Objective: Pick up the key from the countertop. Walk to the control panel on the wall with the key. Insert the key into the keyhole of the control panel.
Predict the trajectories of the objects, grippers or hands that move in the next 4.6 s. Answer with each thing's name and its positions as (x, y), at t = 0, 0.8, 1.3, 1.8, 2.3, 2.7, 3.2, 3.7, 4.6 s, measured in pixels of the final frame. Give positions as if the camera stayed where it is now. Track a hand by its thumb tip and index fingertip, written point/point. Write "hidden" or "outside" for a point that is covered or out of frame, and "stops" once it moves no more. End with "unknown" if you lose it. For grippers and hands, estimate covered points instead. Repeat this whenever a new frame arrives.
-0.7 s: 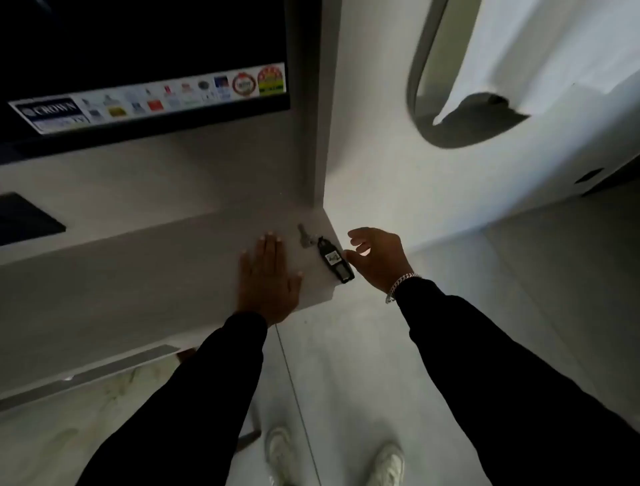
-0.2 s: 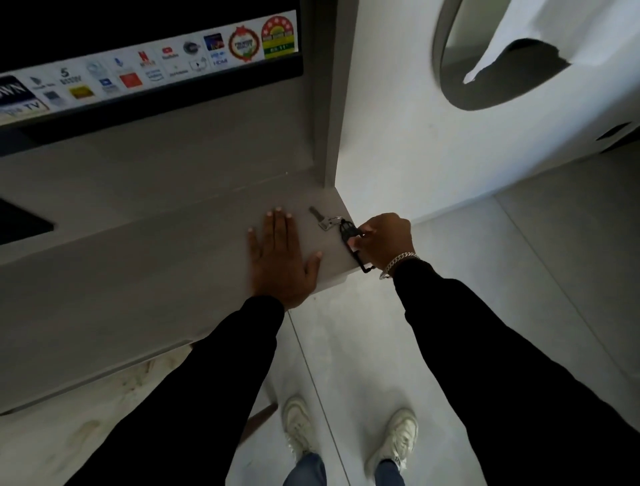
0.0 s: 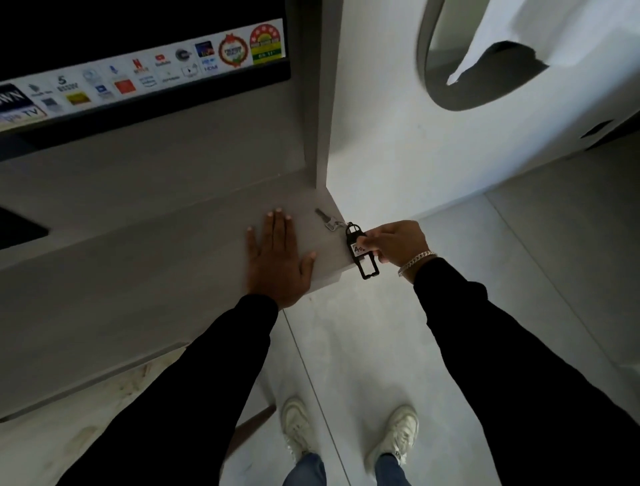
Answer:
key with black numbered fob: (359, 248) outside outside outside outside outside outside outside outside
left hand: (310, 254)/(284, 223) (599, 247)/(572, 203) outside outside outside outside outside outside outside
right hand: (360, 241)/(366, 245) outside outside outside outside outside outside outside outside

